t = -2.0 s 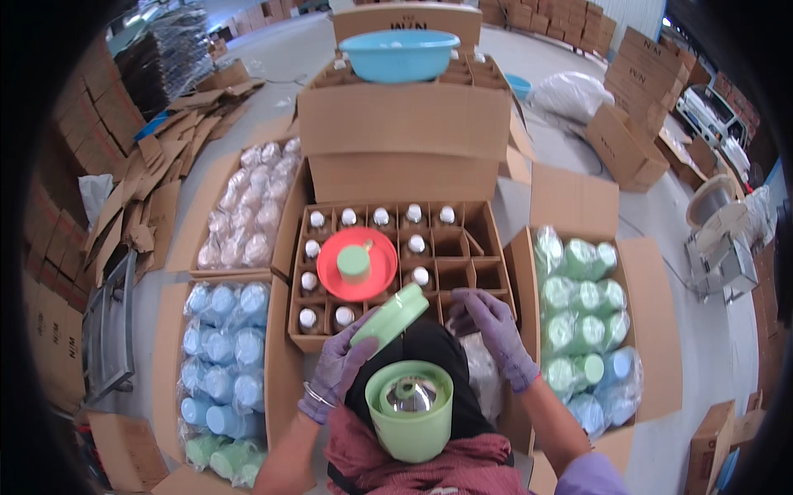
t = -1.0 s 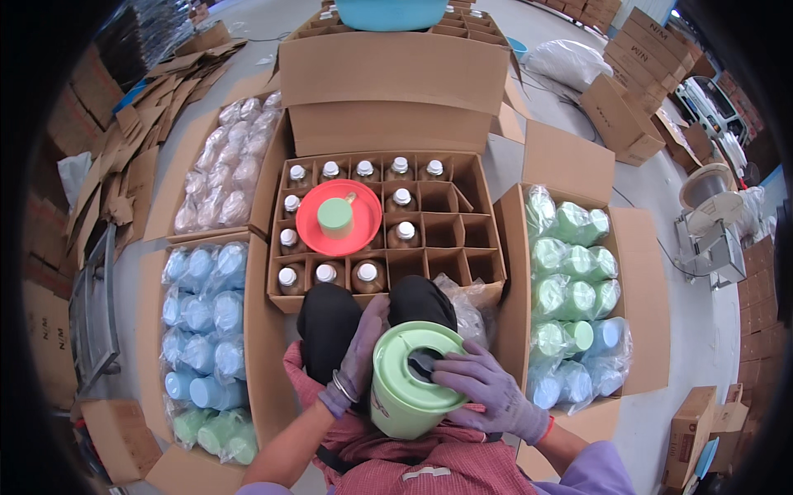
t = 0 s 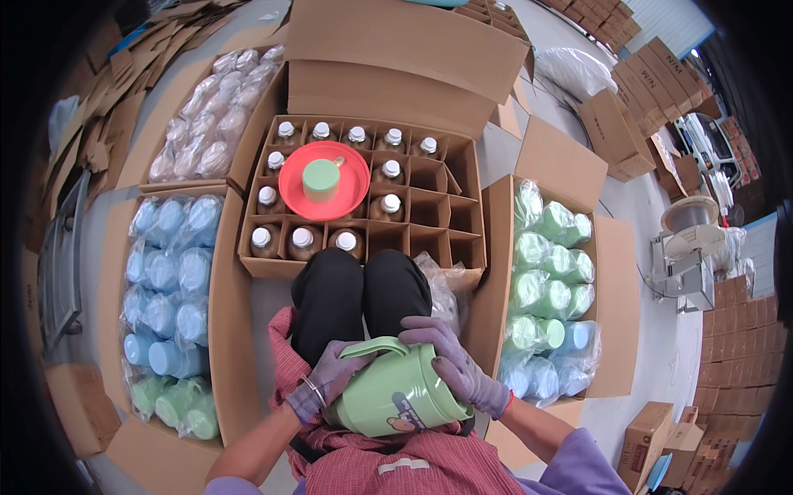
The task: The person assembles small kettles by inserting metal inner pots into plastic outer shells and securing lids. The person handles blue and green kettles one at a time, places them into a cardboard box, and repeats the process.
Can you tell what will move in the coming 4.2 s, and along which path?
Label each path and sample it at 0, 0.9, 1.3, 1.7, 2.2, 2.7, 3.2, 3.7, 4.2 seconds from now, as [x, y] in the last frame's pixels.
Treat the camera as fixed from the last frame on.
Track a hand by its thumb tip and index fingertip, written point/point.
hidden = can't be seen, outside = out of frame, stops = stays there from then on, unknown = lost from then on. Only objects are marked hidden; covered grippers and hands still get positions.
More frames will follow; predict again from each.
green plastic kettle shell: [392, 391] [405, 388] [400, 385] [403, 414] [398, 386] [388, 365] [387, 374] [387, 379] [380, 383]
green round kettle base lid: [444, 381] [457, 376] [458, 372] [455, 395] [434, 342] [410, 331] [396, 348] [393, 353] [383, 356]
silver inner pot with white stopper: hidden hidden hidden hidden [436, 344] [413, 331] [395, 346] [393, 349] [381, 353]
left hand: [376, 352]/[385, 354] [379, 373]/[395, 353] [373, 364]/[387, 350] [373, 366]/[380, 362] [370, 357]/[378, 354] [364, 292]/[373, 266] [371, 332]/[384, 316] [355, 336]/[364, 318] [341, 371]/[353, 346]
right hand: [430, 364]/[406, 336] [450, 358]/[444, 323] [451, 347]/[456, 298] unknown

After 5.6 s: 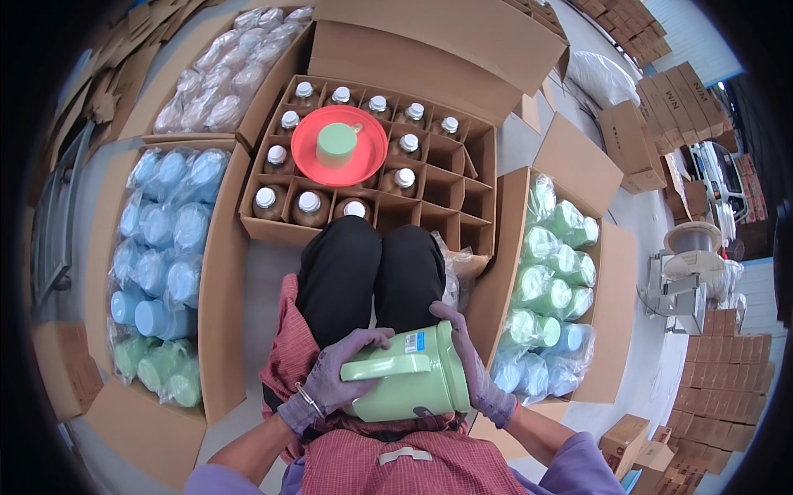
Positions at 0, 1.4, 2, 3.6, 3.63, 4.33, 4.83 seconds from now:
green plastic kettle shell: [401, 376] [381, 351] [243, 248] [385, 354] stops
green round kettle base lid: [454, 366] [404, 311] [197, 262] hidden hidden hidden hidden
small green cup cap: [336, 144] [336, 144] [335, 149] [402, 274] stops
clear plastic bag: [450, 272] [450, 272] hidden [516, 278] [516, 265] [427, 140] [373, 234]
left hand: [379, 376]/[385, 344] [342, 359]/[326, 291] [233, 293]/[230, 294] [326, 205]/[336, 190] [344, 204]/[353, 186] [402, 156]/[411, 126] [308, 290]/[323, 286]
right hand: [452, 336]/[435, 311] [409, 342]/[396, 298] [337, 177]/[325, 135] [547, 263]/[534, 255] [555, 238]/[539, 228] [430, 154]/[441, 142] [438, 278]/[440, 270]

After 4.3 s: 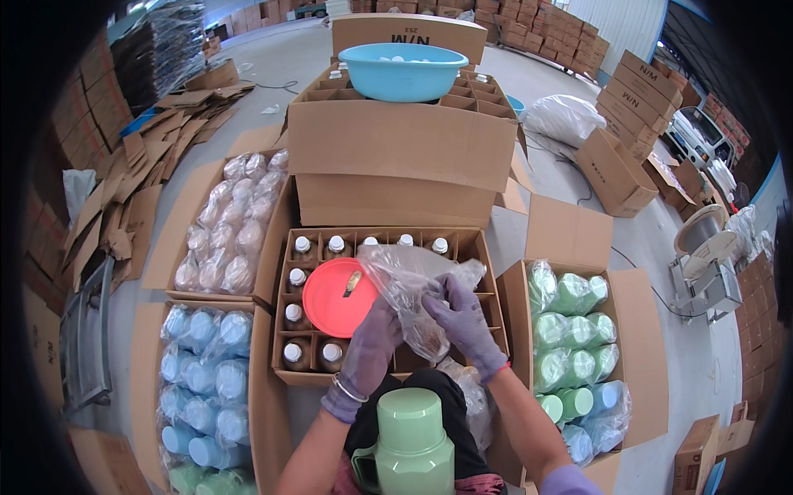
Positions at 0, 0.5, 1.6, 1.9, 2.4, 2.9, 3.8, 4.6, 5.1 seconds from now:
green plastic kettle shell: [414, 464] [414, 464] [270, 493] [216, 471] [238, 466] stops
small green cup cap: [410, 417] [410, 417] [219, 494] [190, 464] [234, 462] stops
clear plastic bag: [414, 292] [390, 381] outside [210, 476] [237, 464] stops
blue plastic kettle shell: [223, 450] [223, 450] [223, 450] [223, 450] [223, 450] [191, 448] [195, 453] [412, 466] [418, 471]
small blue cup cap: [203, 450] [203, 450] [203, 450] [203, 450] [203, 450] [249, 411] [370, 304] [364, 292] [364, 292]
left hand: [392, 325]/[395, 291] [345, 433]/[357, 427] outside [246, 487]/[239, 481] [253, 479]/[249, 475] [200, 449]/[170, 438] [189, 469]/[162, 451] [336, 435]/[356, 411] [388, 459]/[374, 406]
right hand: [418, 308]/[426, 291] [454, 401]/[454, 394] outside [318, 468]/[302, 458] [341, 437]/[333, 428] [309, 452]/[295, 433] [339, 327]/[344, 307] [469, 423]/[478, 389] [451, 437]/[436, 405]

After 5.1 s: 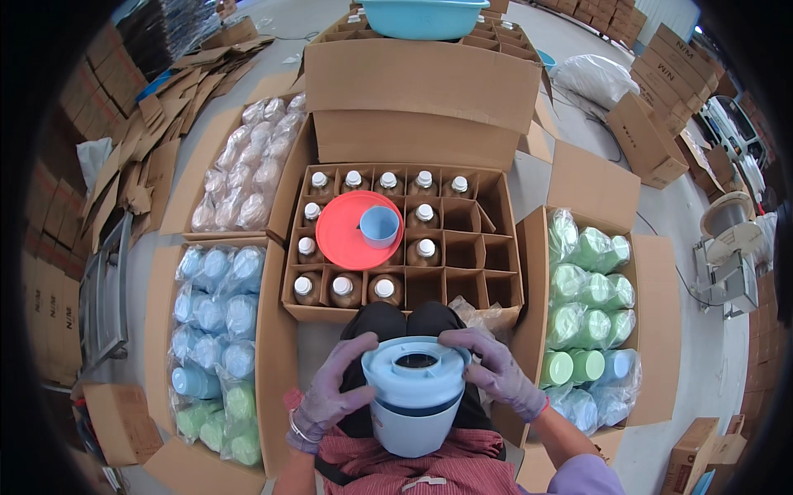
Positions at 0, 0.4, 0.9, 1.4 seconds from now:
blue plastic kettle shell: [415, 412] [408, 398] stops
blue round kettle base lid: [416, 365] [407, 270] [495, 274] [497, 264]
silver inner pot with white stopper: [424, 252] [424, 252] [424, 252] [430, 236]
left hand: [382, 392]/[375, 334] [390, 287]/[389, 269] [395, 296]/[395, 282] [380, 269]/[385, 260]
right hand: [452, 376]/[440, 339] [410, 305]/[410, 254] [449, 266]/[452, 245] [439, 249]/[447, 225]

